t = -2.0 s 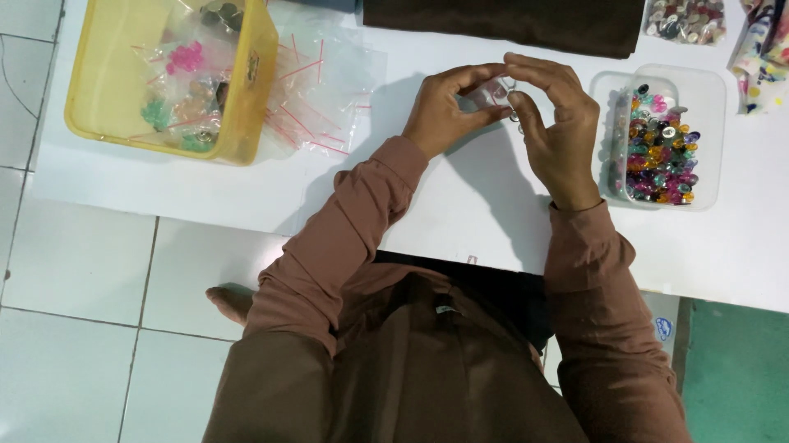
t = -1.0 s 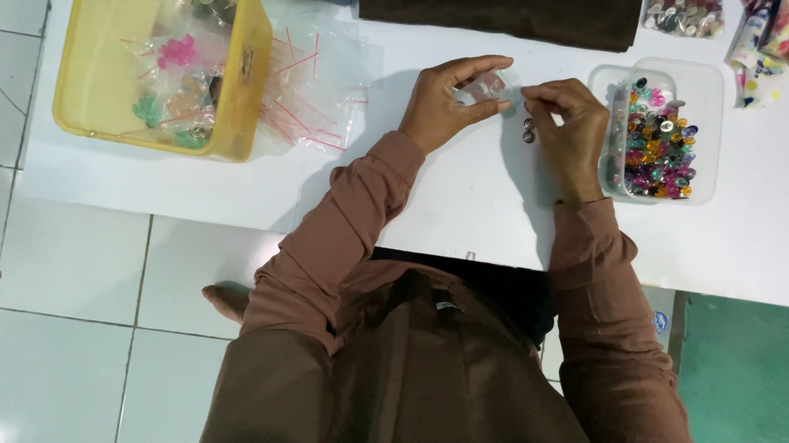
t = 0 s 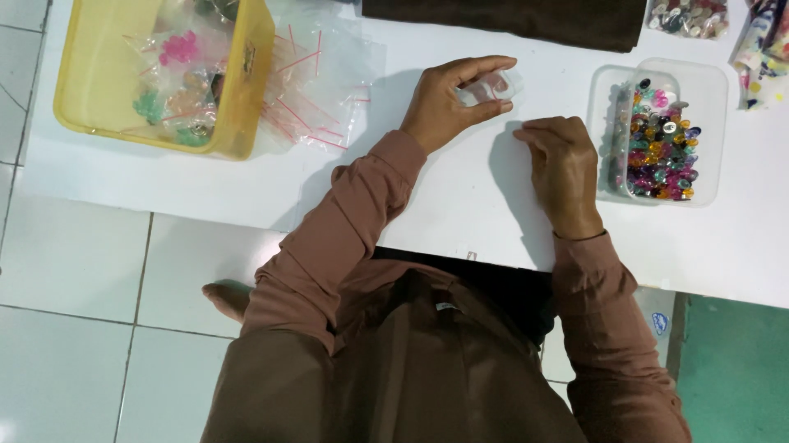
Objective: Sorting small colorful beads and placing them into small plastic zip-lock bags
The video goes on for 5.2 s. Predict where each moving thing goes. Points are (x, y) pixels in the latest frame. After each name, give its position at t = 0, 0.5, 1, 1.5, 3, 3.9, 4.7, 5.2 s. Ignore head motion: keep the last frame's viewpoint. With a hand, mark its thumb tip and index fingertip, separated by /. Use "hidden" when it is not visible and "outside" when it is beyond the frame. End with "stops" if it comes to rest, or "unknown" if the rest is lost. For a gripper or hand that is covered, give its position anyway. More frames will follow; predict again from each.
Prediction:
small zip-lock bag of silver beads: (489, 87) (492, 90) (499, 77) (522, 68) (492, 115) (494, 107) (492, 98) (496, 100)
pair of silver beads: (520, 133) (548, 92) hidden hidden hidden hidden hidden hidden
left hand: (511, 107)/(512, 64) (510, 112)/(515, 66) (493, 76)/(521, 57) (504, 111)/(508, 71) (501, 89)/(494, 96) (480, 100)/(486, 66) (473, 91)/(475, 55) (481, 102)/(483, 62)
right hand: (527, 137)/(519, 130) (550, 86)/(546, 82) (525, 85)/(525, 69) (528, 84)/(523, 79) (510, 89)/(500, 104) (532, 91)/(514, 90) (474, 134)/(489, 94) (474, 131)/(490, 96)

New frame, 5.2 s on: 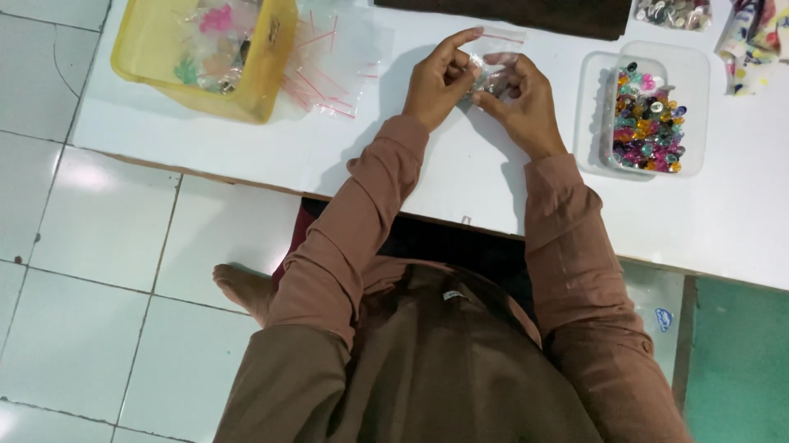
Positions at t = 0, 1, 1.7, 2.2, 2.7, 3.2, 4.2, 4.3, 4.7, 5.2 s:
small zip-lock bag of silver beads: (492, 66) (490, 56) (479, 76) (452, 93) (218, 23) (232, 12) stops
left hand: (479, 72)/(480, 33) (473, 69)/(470, 16) (471, 56)/(473, 57) (434, 79)/(444, 66) (181, 23)/(196, 9) (516, 114)/(532, 78) (608, 173)/(632, 162) (606, 172)/(633, 162) (602, 173)/(630, 161) (639, 120)/(651, 110)
right hand: (472, 95)/(486, 62) (477, 81)/(485, 45) (479, 80)/(482, 71) (452, 105)/(449, 100) (254, 11)/outside (548, 119)/(552, 92) (665, 111)/(673, 87) (671, 111)/(681, 92) (678, 107)/(686, 83) (688, 120)/(674, 100)

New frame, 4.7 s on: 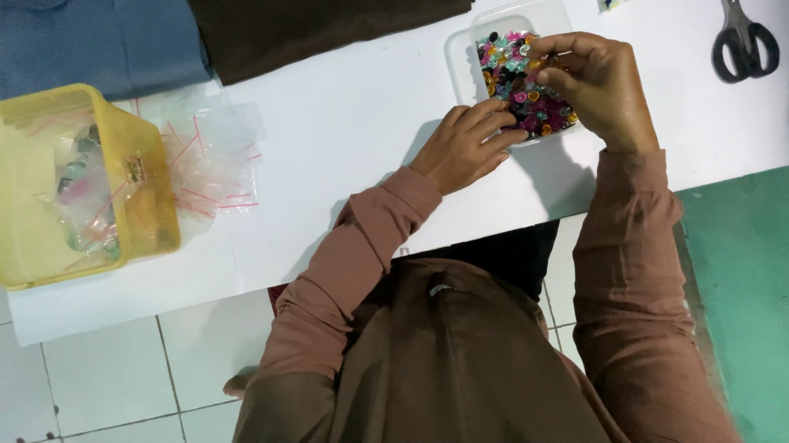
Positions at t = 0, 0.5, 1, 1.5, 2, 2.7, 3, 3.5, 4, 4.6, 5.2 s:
bunch of pink beads: hidden hidden hidden hidden hidden hidden hidden (493, 109) (390, 115) (388, 118) (389, 124)
black bead: hidden hidden hidden hidden hidden hidden hidden hidden (375, 119) (366, 112) (340, 137)
left hand: (507, 149)/(523, 132) (510, 95)/(517, 81) (522, 92)/(526, 95) (500, 96)/(509, 107) (523, 97)/(539, 77) (512, 92)/(521, 105) (529, 102)/(530, 107) (450, 106)/(454, 90) (388, 141)/(381, 85) (374, 117)/(372, 107) (343, 140)/(342, 133)
right hand: (535, 74)/(530, 51) (553, 77)/(530, 66) (542, 84)/(530, 82) (534, 123)/(524, 107) (536, 99)/(535, 85) (558, 112)/(567, 123) (549, 112)/(540, 105) (496, 109)/(495, 100) (398, 125)/(382, 99) (396, 120)/(389, 101) (393, 122)/(386, 114)

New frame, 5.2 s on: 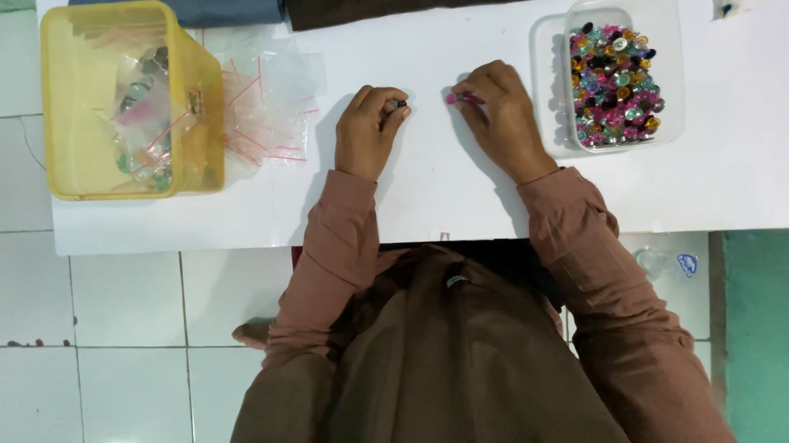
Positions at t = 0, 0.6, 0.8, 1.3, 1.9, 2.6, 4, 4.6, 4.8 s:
bunch of pink beads: hidden hidden hidden hidden hidden hidden (624, 89) (430, 89) (421, 90)
black bead: (402, 105) (582, 59) hidden hidden hidden hidden hidden hidden hidden
left hand: (404, 109)/(404, 101) (582, 67)/(588, 54) (586, 71)/(618, 63) (590, 75)/(598, 90) (591, 69)/(596, 87) (607, 67)/(597, 93) (622, 90)/(627, 81) (430, 92)/(428, 82) (435, 110)/(432, 74)
right hand: (461, 98)/(456, 88) (600, 74)/(602, 51) (616, 119)/(612, 103) (623, 113)/(608, 95) (648, 89)/(648, 69) (643, 87)/(646, 69) (654, 76)/(654, 65) (461, 86)/(441, 71) (463, 90)/(441, 63)

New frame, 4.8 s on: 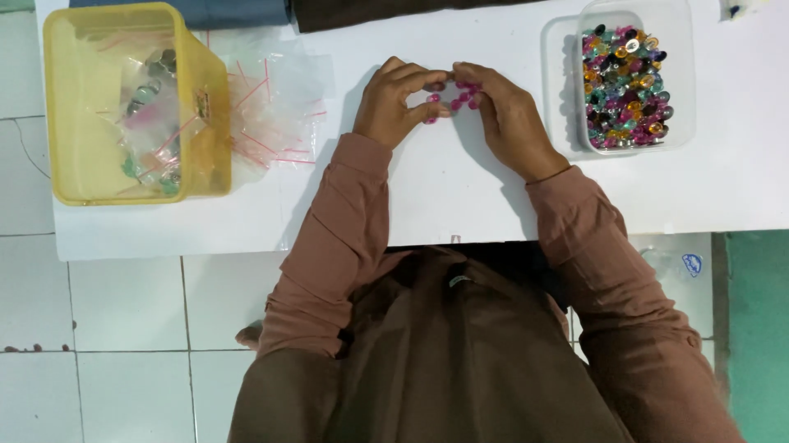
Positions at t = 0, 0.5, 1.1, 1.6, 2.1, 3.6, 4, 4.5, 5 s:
bunch of pink beads: (466, 101) (466, 101) (466, 101) (469, 96) (454, 93) (478, 85) (480, 84) (470, 83) (470, 83)
bunch of pink beads: (435, 92) (428, 96) (427, 97) (445, 98) (431, 103) (457, 87) stops
left hand: (450, 112)/(447, 77) (454, 133)/(451, 70) (459, 140)/(450, 68) (473, 115)/(479, 62) (447, 128)/(451, 65) (468, 101)/(468, 61) (459, 98)/(460, 69) stops
right hand: (480, 93)/(459, 67) (483, 102)/(456, 66) (484, 109)/(466, 62) (474, 108)/(470, 81) (491, 89)/(482, 67) (467, 90)/(466, 67) (500, 91)/(489, 62) (512, 57)/(515, 31) (493, 69)/(489, 44)

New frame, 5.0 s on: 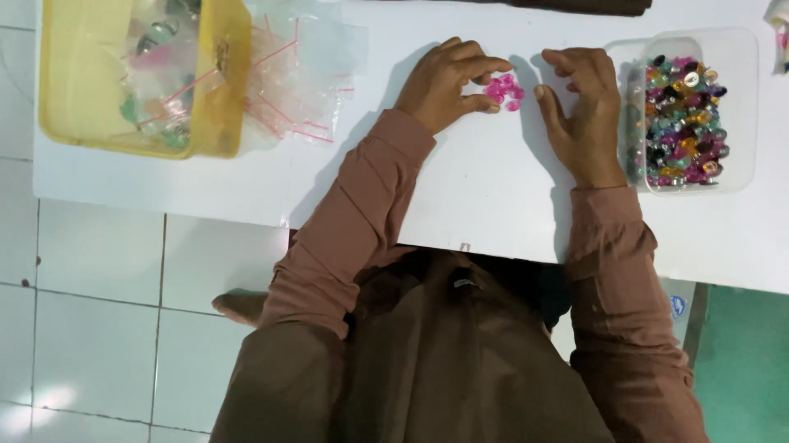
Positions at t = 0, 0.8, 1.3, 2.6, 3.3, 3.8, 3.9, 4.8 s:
small empty zip-lock bag: hidden hidden (286, 54) (325, 89) (507, 43) (481, 49) stops
left hand: (497, 108)/(510, 70) (315, 70)/(306, 31) (294, 78)/(273, 27) (312, 86)/(310, 62) (500, 45)/(509, 34) (490, 45)/(471, 56) (491, 62)/(473, 54) (491, 56)/(502, 16)
right hand: (542, 83)/(546, 56) (395, 81)/(382, 58) (307, 63)/(296, 59) (340, 97)/(333, 65) (528, 34)/(519, 36) (496, 57)/(490, 45) (481, 64)/(485, 56) (484, 64)/(478, 46)

